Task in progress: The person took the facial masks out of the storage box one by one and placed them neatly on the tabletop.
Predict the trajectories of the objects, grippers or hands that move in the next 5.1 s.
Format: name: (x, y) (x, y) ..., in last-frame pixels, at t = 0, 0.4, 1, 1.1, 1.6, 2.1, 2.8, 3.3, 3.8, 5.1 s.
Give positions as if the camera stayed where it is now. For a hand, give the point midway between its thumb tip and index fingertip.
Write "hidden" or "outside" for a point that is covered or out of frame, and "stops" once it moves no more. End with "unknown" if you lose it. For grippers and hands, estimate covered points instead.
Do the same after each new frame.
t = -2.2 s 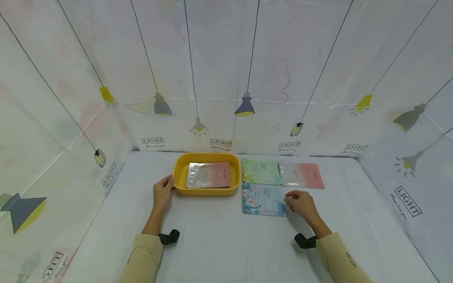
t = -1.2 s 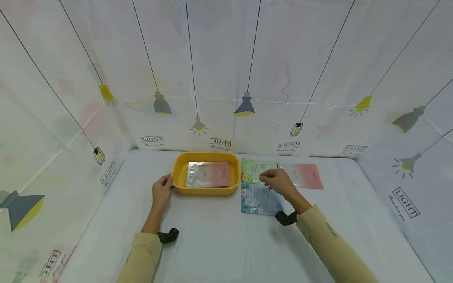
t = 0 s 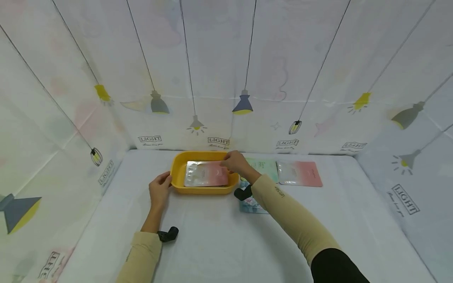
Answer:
pink and silver mask packet: (207, 174) (207, 174) (200, 174) (198, 174) (197, 173) (198, 172) (204, 170) (212, 167) (231, 165) (294, 184)
right hand: (227, 163) (224, 173) (223, 175) (222, 176) (219, 170) (219, 167) (224, 164) (234, 161) (255, 160) (317, 180)

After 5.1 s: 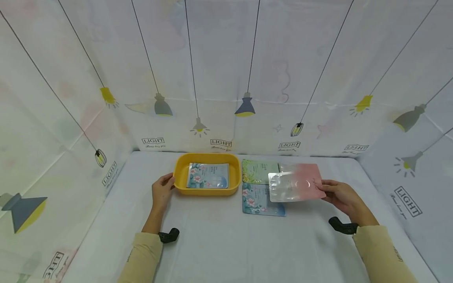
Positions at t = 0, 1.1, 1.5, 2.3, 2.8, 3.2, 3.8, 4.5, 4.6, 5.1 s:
pink and silver mask packet: (297, 186) (307, 200) stops
right hand: (320, 181) (332, 203) (333, 204) (332, 194) (321, 182) (311, 175) (293, 164) (270, 156) (266, 156) (245, 156)

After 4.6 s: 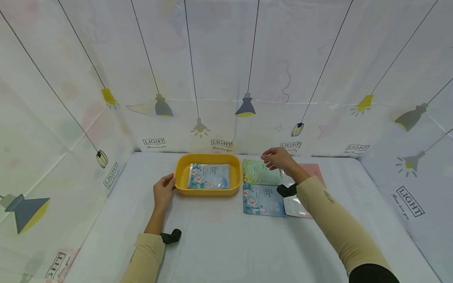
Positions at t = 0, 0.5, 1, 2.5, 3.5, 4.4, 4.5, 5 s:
blue floral mask packet: (209, 176) (209, 176) (209, 176) (208, 176) (199, 174) (200, 172) (201, 173) (207, 170)
right hand: (267, 156) (246, 156) (231, 164) (227, 174) (221, 173) (220, 170) (221, 169) (228, 166)

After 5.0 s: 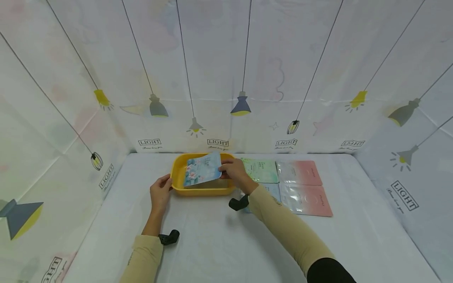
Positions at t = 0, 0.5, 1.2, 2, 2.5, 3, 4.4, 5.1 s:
blue floral mask packet: (203, 170) (216, 169) (244, 175) (263, 204) (260, 222) (262, 229) stops
right hand: (225, 165) (240, 166) (269, 171) (290, 199) (286, 215) (289, 227) (287, 205) (270, 179)

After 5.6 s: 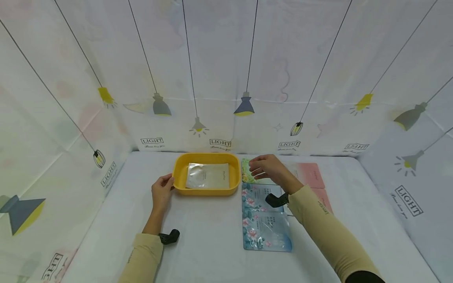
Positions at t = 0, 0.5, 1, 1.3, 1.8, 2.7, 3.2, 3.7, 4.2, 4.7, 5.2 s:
cream and silver mask packet: (207, 175) (207, 175) (207, 175) (207, 175) (206, 176) (199, 175) (202, 173) (209, 170) (216, 166) (232, 167) (255, 175)
right hand: (254, 164) (235, 162) (224, 171) (227, 178) (228, 178) (224, 175) (224, 169) (231, 164) (240, 162) (258, 164) (281, 172)

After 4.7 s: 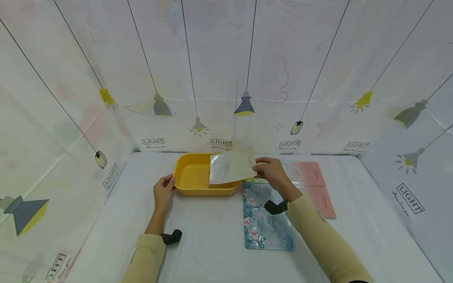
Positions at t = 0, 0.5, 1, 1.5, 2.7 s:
cream and silver mask packet: (233, 167) (256, 175) (281, 191) (305, 211) (318, 234)
right hand: (258, 163) (281, 171) (308, 189) (331, 211) (347, 235)

